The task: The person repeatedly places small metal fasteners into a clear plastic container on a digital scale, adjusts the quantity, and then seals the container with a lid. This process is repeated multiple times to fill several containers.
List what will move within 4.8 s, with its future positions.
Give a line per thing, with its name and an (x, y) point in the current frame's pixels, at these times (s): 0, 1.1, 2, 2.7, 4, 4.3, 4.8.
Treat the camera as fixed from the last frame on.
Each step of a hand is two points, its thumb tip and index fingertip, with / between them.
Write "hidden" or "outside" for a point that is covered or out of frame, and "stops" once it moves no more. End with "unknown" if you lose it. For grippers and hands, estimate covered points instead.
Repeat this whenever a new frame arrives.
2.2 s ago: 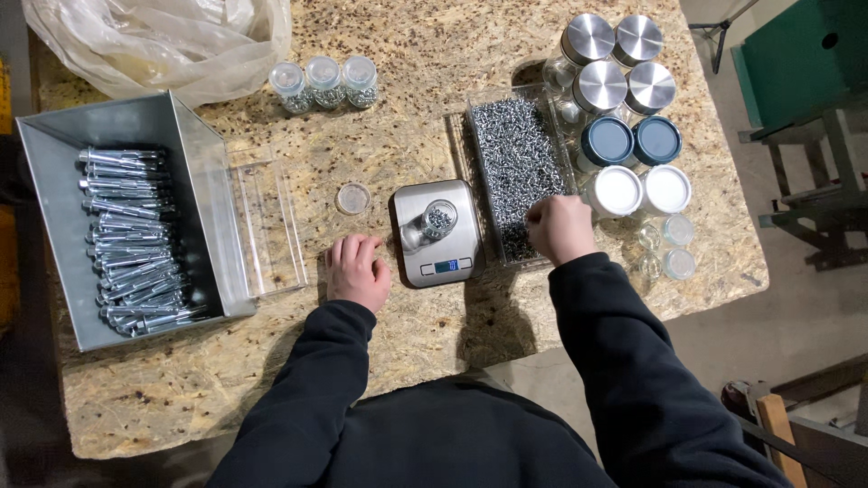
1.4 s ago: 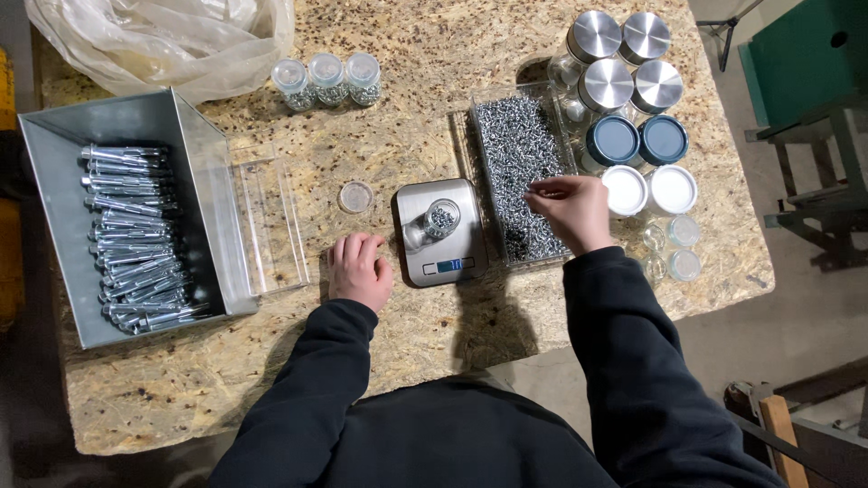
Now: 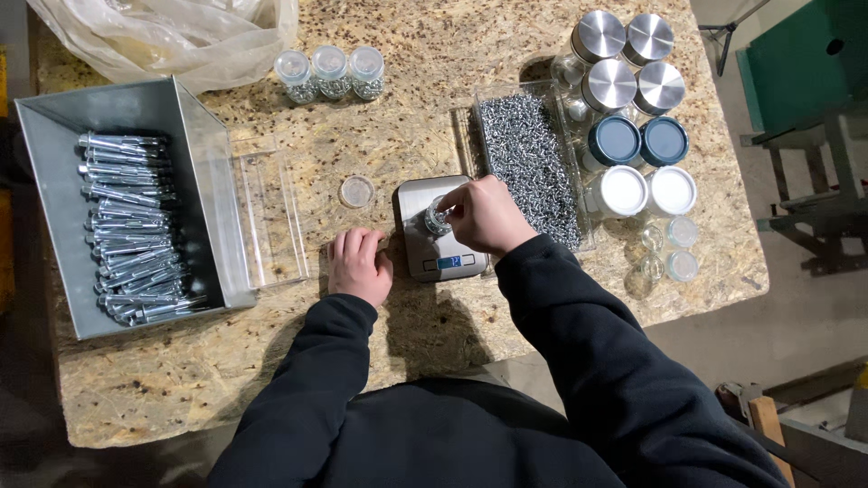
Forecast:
right hand: (450, 220)/(442, 217) (532, 229)/(528, 227) (449, 210)/(443, 203) (522, 209)/(517, 201) (525, 203)/(524, 194) (464, 210)/(459, 203) (444, 210)/(442, 197)

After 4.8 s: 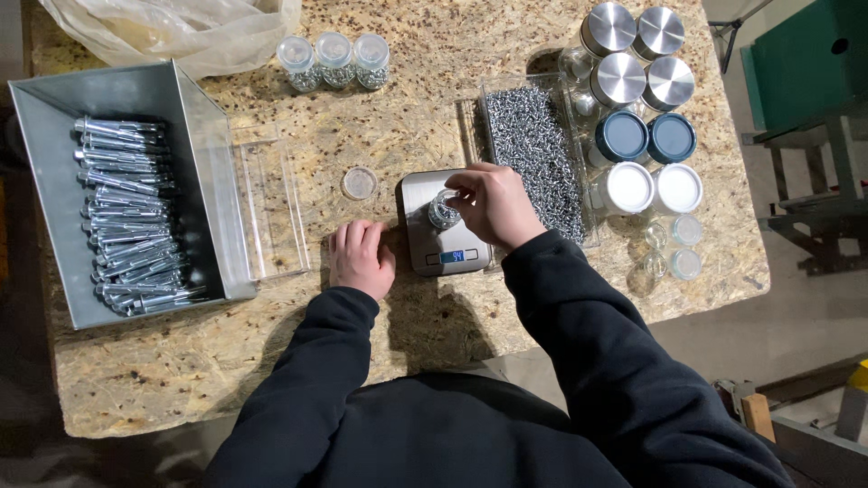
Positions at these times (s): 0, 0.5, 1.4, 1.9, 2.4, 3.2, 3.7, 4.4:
right hand: (450, 204)/(449, 191) (453, 197)/(446, 187) (530, 233)/(530, 222) (534, 220)/(531, 220) (475, 208)/(470, 199) (549, 230)/(547, 219) (540, 232)/(537, 222) (541, 232)/(538, 223)

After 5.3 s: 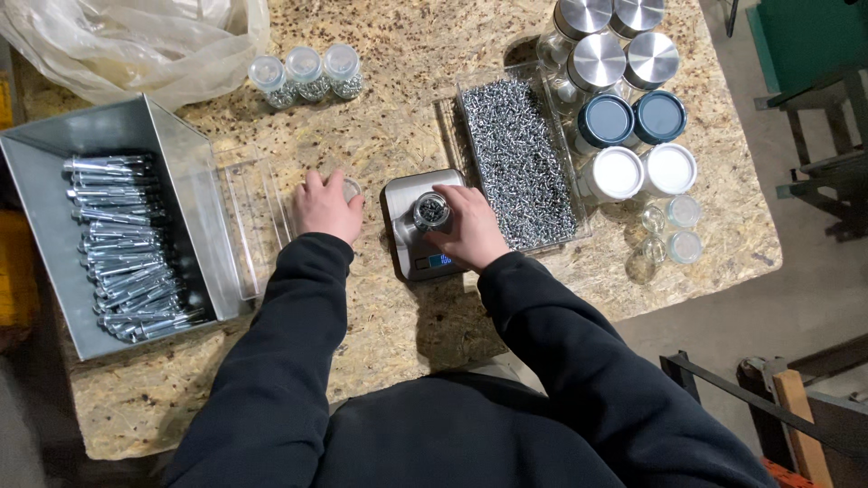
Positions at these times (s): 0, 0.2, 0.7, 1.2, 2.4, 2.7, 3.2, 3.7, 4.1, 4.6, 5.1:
small clear jar: (429, 214) (430, 215) (440, 237) (432, 268) (408, 280) (386, 269) (329, 199) (281, 119) stops
round translucent plastic lid: (349, 191) (349, 192) (390, 243) (431, 264) (404, 270) (383, 262) (332, 189) (273, 110) stops
round translucent plastic lid: (685, 247) (685, 247) (685, 247) (685, 247) (685, 247) (685, 247) (685, 247) (685, 247) (685, 247) (683, 255) (680, 264)
left hand: (358, 203)/(339, 185) (360, 205)/(341, 184) (404, 258)/(388, 243) (439, 288)/(432, 280) (390, 265)/(396, 277) (376, 258)/(382, 264) (305, 237)/(321, 234) (323, 284)/(339, 272) (344, 271)/(351, 279) (375, 261)/(386, 256) (390, 266)/(400, 261)
right hand: (431, 238)/(434, 187) (429, 235)/(434, 196) (436, 264)/(439, 209) (455, 272)/(430, 236) (416, 264)/(405, 278) (390, 264)/(377, 258) (322, 219)/(328, 177) (265, 136)/(284, 102) (286, 143)/(296, 99) (637, 230)/(642, 205) (654, 268)/(691, 257)

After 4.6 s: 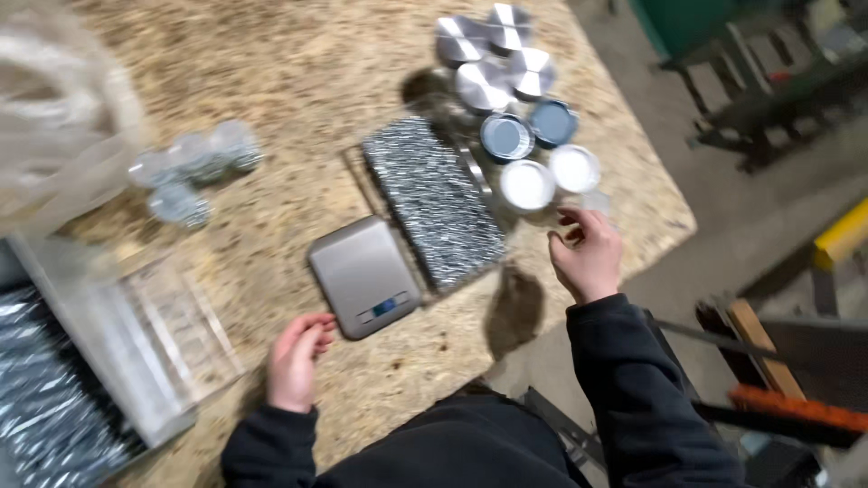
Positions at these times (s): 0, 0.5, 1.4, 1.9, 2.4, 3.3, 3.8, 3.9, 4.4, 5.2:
small clear jar: (590, 250) (590, 259) (369, 339) (369, 339) (372, 268) (362, 270) stops
round translucent plastic lid: (606, 244) (606, 254) (341, 344) (309, 355) (300, 321) (299, 292) stops
left hand: (319, 328)/(329, 318) (334, 330)/(343, 321) (341, 354)/(335, 363) (271, 343)/(323, 348) (325, 327)/(282, 310) (324, 321)/(323, 308) (328, 328)/(330, 318) (328, 327)/(330, 320) (331, 327)/(332, 320) (326, 333)/(329, 323)
right hand: (557, 236)/(556, 212) (584, 265)/(614, 245) (355, 386)/(362, 338) (362, 381)/(366, 334) (365, 290)/(371, 249) (457, 255)/(449, 229) (462, 254)/(449, 247) (458, 253)/(450, 247) (458, 229)/(452, 220) (361, 272)/(365, 273)

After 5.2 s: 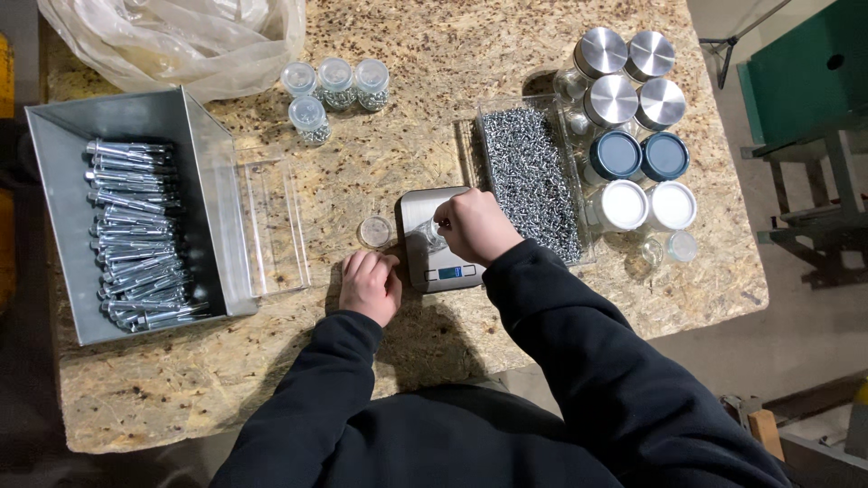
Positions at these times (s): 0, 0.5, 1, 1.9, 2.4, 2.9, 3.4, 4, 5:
right hand: (443, 229)/(445, 231) (445, 232)/(443, 222) (530, 260)/(526, 238) (532, 220)/(530, 213) (443, 230)/(440, 231) (441, 229)/(438, 232) (441, 233)/(437, 232) (502, 243)/(500, 229) (525, 243)/(522, 240)

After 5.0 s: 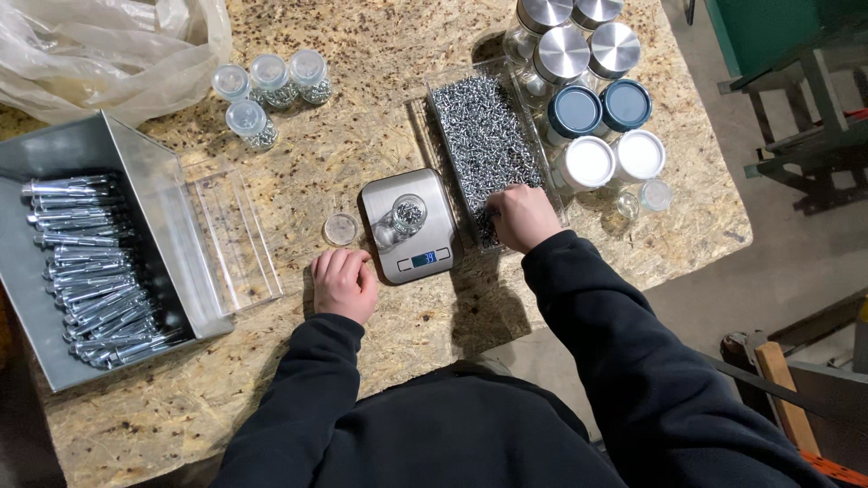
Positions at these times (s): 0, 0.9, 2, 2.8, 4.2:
right hand: (497, 218)/(494, 214) (496, 191)/(496, 185) (405, 215)/(410, 221) (484, 224)/(479, 194) (404, 214)/(404, 214)

